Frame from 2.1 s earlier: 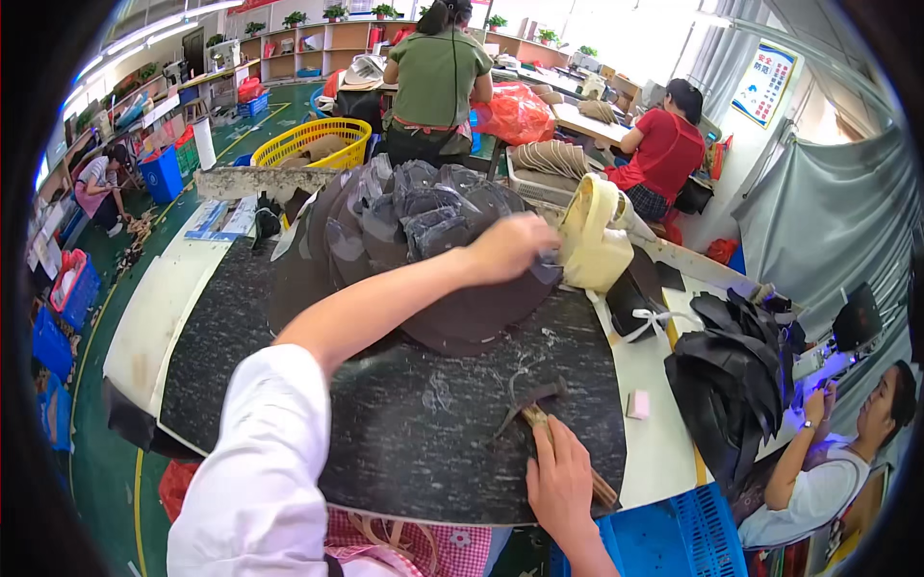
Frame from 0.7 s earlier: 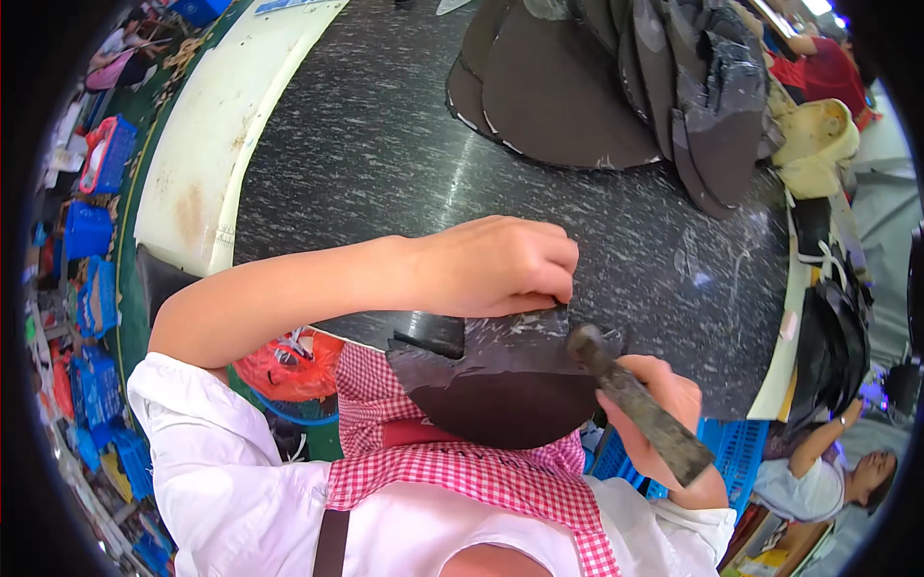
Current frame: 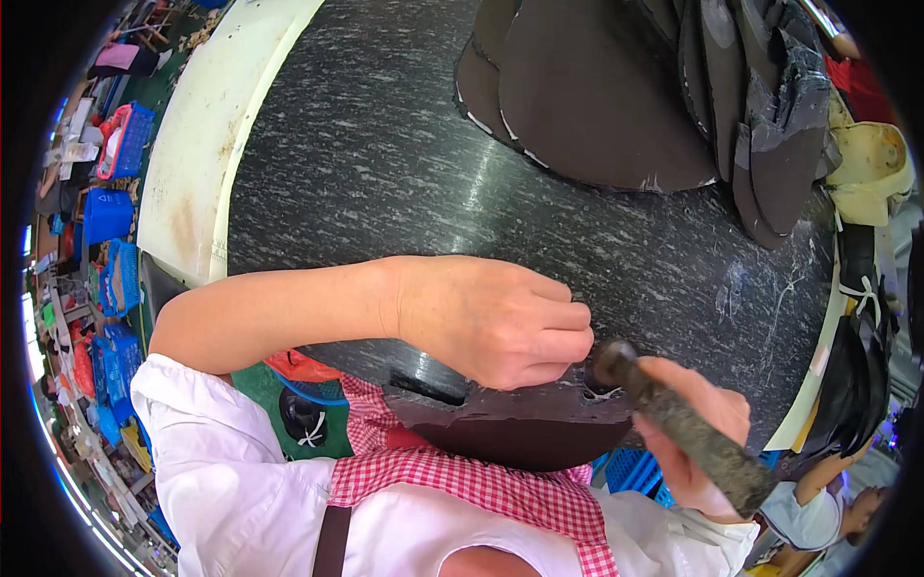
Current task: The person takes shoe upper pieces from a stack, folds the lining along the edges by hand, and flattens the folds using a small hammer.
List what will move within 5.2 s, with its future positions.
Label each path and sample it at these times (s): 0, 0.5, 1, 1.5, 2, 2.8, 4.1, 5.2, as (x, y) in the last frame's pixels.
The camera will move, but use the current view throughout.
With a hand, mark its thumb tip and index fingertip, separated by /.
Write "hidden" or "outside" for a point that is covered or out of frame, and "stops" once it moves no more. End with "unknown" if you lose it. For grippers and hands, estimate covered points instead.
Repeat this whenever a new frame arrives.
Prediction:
small metal hammer with wooden handle: (681, 426) (669, 412) (672, 399) (651, 391) (631, 391) (694, 352) (662, 336) (643, 341)
dark brown shoe upper piece: (513, 418) (508, 424) (505, 422) (503, 427) (495, 434) (476, 397) (479, 402) (484, 409)
left hand: (535, 365)/(563, 350) (521, 360)/(546, 345) (524, 360)/(552, 341) (506, 353)/(529, 326) (484, 366)/(498, 336) (526, 316)/(549, 296) (522, 326)/(543, 287) (509, 347)/(530, 318)
right hand: (631, 429)/(643, 358) (617, 413)/(620, 348) (617, 385)/(618, 335) (614, 393)/(595, 334) (600, 380)/(568, 325) (637, 342)/(637, 295) (602, 339)/(592, 290) (605, 357)/(581, 274)

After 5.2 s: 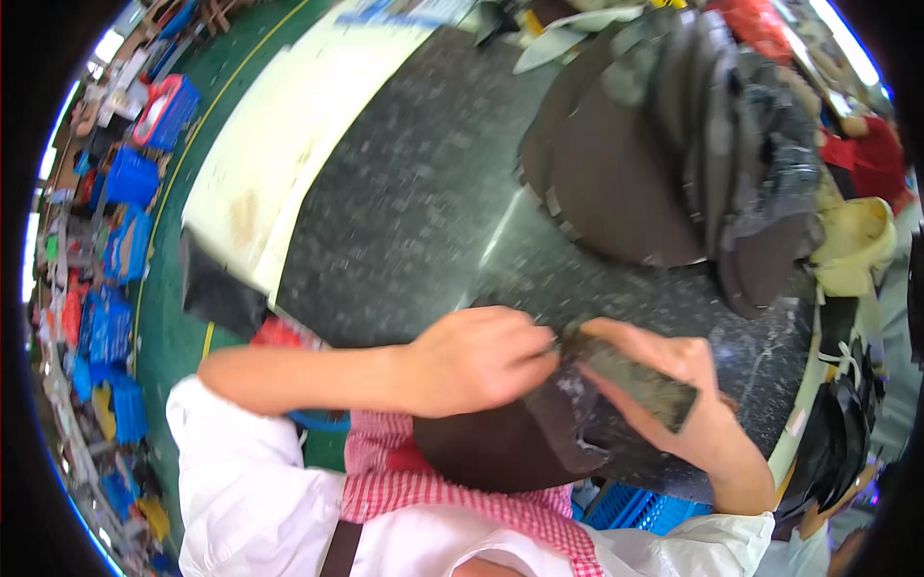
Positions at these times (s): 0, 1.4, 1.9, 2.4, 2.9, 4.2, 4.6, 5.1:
small metal hammer with wooden handle: (632, 378) (769, 126) (768, 140) (801, 145) (760, 171) (736, 444) (791, 286) (640, 442)
dark brown shoe upper piece: (505, 415) (300, 86) stops
dark brown shoe upper piece: hidden (746, 233) (743, 241) (753, 248) (753, 367) (558, 368) outside (499, 429)
dark brown shoe upper piece: hidden hidden hidden hidden hidden (645, 385) (686, 294) (684, 302)
left hand: (520, 381)/(541, 357) (745, 208)/(757, 206) (747, 224)/(754, 218) (744, 221)/(756, 213) (713, 372)/(736, 378) (509, 342)/(522, 350) (328, 497)/(340, 500) (506, 369)/(529, 344)
right hand: (601, 392)/(589, 320) (737, 141)/(758, 138) (733, 159)/(756, 151) (772, 171)/(782, 151) (767, 182)/(764, 169) (700, 396)/(712, 373) (765, 262)/(771, 250) (600, 436)/(609, 384)

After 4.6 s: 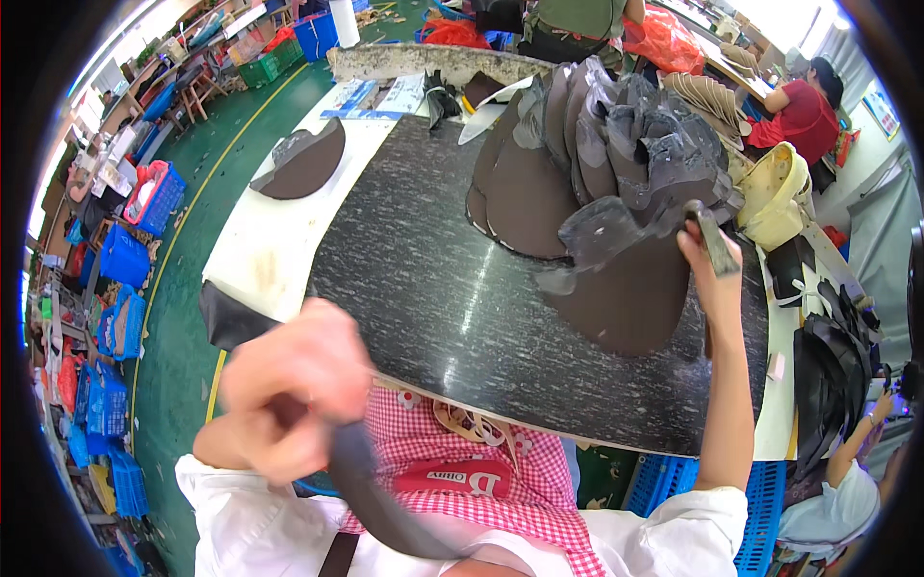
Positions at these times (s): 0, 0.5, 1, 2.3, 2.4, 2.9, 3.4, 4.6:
small metal hammer with wooden handle: (713, 242) (609, 391) (572, 431) (592, 391) (591, 391) (586, 378) (579, 376) (593, 357)
dark brown shoe upper piece: (378, 498) (490, 420) (477, 424) (486, 423) (486, 426) (487, 418) stops
left hand: (349, 414)/(359, 410) (484, 365)/(500, 341) (501, 366)/(512, 357) (481, 377)/(503, 358) (478, 386)/(497, 365) (482, 373)/(497, 351) (463, 384)/(480, 358) (485, 363)/(499, 348)
right hand: (682, 231)/(687, 222) (575, 399)/(567, 349) (562, 429)/(542, 379) (557, 407)/(544, 357) (556, 406)/(544, 356) (550, 383)/(548, 352) (543, 380)/(532, 343) (552, 368)/(544, 337)

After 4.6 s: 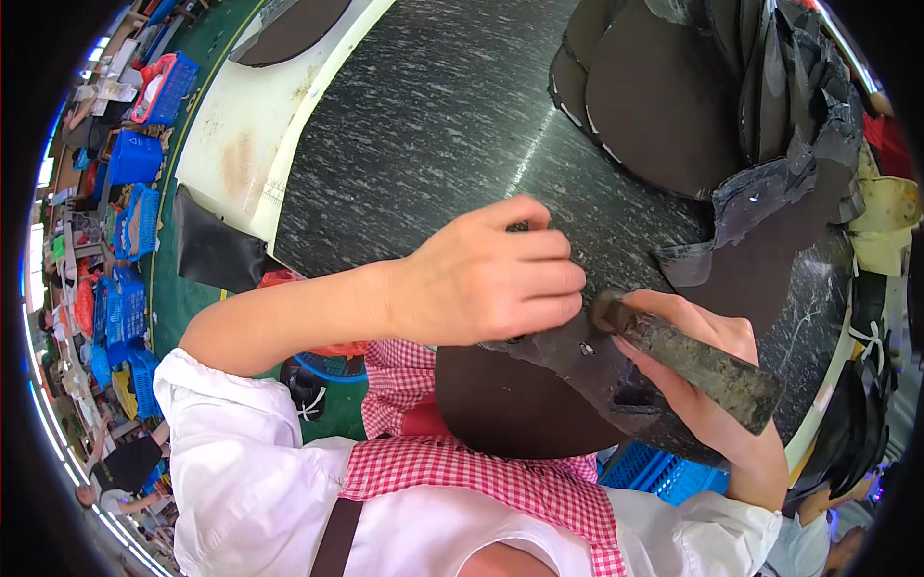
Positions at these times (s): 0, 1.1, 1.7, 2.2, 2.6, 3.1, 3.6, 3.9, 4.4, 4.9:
small metal hammer with wooden handle: (686, 361) (672, 351) (672, 357) (642, 390) (751, 366) (830, 208) (645, 411) (660, 410) (687, 368) (680, 369)
dark brown shoe upper piece: (534, 382) (548, 386) (564, 394) (534, 385) (286, 53) (324, 37) stops
dark brown shoe upper piece: (744, 252) (744, 252) (744, 252) (744, 252) (744, 252) (616, 442) (532, 399) (533, 407) (536, 407) (542, 414)
left hand: (541, 317)/(566, 303) (527, 334)/(548, 297) (524, 357)/(527, 328) (508, 350)/(520, 334) (469, 52)/(468, 30) (645, 357)/(648, 326) (562, 309)/(587, 287) (564, 325)/(591, 309) (541, 327)/(577, 316) (530, 334)/(564, 320)
right hand: (629, 351)/(633, 308) (613, 365)/(612, 294) (614, 348)/(601, 283) (631, 376)/(659, 363) (736, 344)/(756, 331) (798, 183)/(803, 162) (614, 412)/(606, 350) (615, 392)/(625, 356) (625, 370)/(633, 323) (622, 355)/(629, 313)

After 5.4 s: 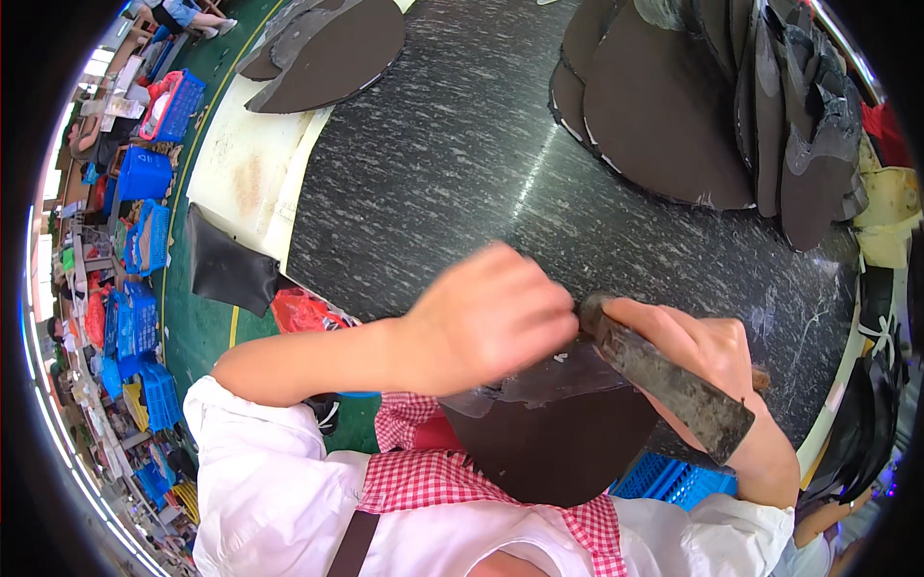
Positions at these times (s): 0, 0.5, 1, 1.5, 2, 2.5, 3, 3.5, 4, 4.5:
small metal hammer with wooden handle: (670, 378) (655, 368) (726, 323) (704, 341) (701, 336) (703, 338) (694, 339) (793, 253) (850, 96) (817, 131)
dark brown shoe upper piece: (552, 421) (554, 422) (549, 408) (555, 398) (554, 402) (559, 399) (555, 397) (351, 32) (337, 55) (337, 55)
dark brown shoe upper piece: hidden hidden hidden hidden hidden hidden hidden (818, 158) (784, 190) (709, 245)
left hand: (537, 340)/(565, 323) (519, 357)/(549, 332) (515, 345)/(544, 319) (558, 319)/(588, 304) (555, 335)/(579, 315) (566, 328)/(583, 294) (548, 357)/(566, 339) (383, 55)/(406, 27) (807, 164)/(806, 149) (722, 177)/(729, 164)
right hand: (621, 365)/(617, 314) (610, 360)/(600, 313) (666, 315)/(670, 269) (650, 335)/(649, 299) (643, 332)/(640, 292) (646, 333)/(643, 293) (639, 334)/(637, 278) (787, 255)/(803, 235) (819, 97)/(824, 115) (779, 126)/(793, 106)

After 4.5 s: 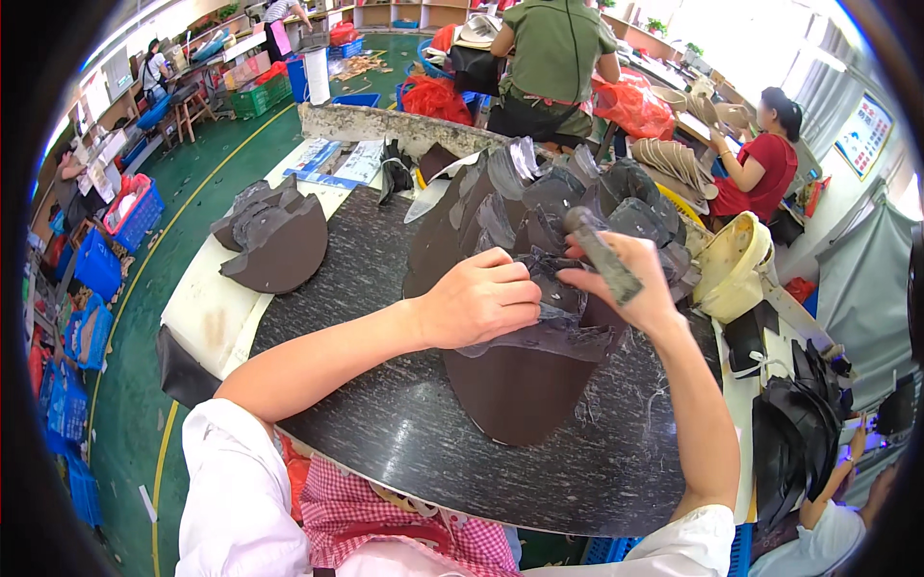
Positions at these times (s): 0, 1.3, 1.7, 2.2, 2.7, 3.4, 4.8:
small metal hammer with wooden handle: (603, 257) (492, 523) (508, 516) (545, 481) (531, 482) (532, 476) (505, 458)
dark brown shoe upper piece: (525, 372) (408, 519) (409, 516) (415, 515) (410, 511) (410, 519) (413, 511)
dark brown shoe upper piece: (577, 296) (529, 329) stops
left hand: (524, 323)/(526, 313) (442, 450)/(457, 441) (447, 448)/(462, 441) (438, 456)/(451, 446) (431, 451)/(449, 438) (414, 457)/(432, 449) (407, 455)/(421, 440)
right hand: (569, 270)/(581, 248) (487, 508)/(466, 471) (492, 506)/(474, 466) (503, 474)/(510, 448) (489, 481)/(494, 455) (486, 476)/(489, 450) (469, 468)/(461, 425)

